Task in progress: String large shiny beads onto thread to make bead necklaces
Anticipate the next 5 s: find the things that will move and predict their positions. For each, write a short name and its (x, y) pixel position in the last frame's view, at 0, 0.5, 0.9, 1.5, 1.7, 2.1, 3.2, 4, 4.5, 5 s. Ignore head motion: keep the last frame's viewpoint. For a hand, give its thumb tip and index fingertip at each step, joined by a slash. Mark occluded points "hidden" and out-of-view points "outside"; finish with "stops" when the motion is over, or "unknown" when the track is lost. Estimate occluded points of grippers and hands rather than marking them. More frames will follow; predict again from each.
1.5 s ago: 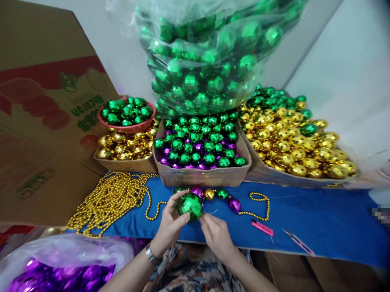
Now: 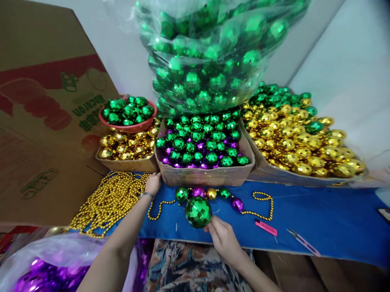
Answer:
large green faceted bead: (198, 212) (197, 211) (201, 211) (218, 217) (223, 216) (225, 215) (200, 221) stops
long needle with thread: (210, 221) (208, 220) (211, 220) (224, 212) (227, 210) (235, 205) (274, 210) (233, 187) (189, 227) (199, 228)
small gold spacer bead: hidden (170, 188) (183, 193) hidden hidden hidden (211, 224) stops
large purple faceted bead: hidden hidden hidden hidden hidden hidden hidden hidden (144, 217) (180, 203)
left hand: (162, 178)/(161, 175) (168, 186)/(169, 184) (183, 194)/(184, 191) (213, 212)/(214, 211) (220, 215)/(223, 212) (230, 223)/(234, 205) (164, 214)/(161, 211) unknown
right hand: (210, 222)/(207, 231) (211, 223)/(208, 230) (216, 224)/(211, 228) (225, 225)/(220, 213) (234, 220)/(228, 206) (233, 215)/(224, 213) (290, 199)/(283, 199) (238, 208)/(232, 205) (205, 240)/(197, 237) (218, 244)/(210, 241)

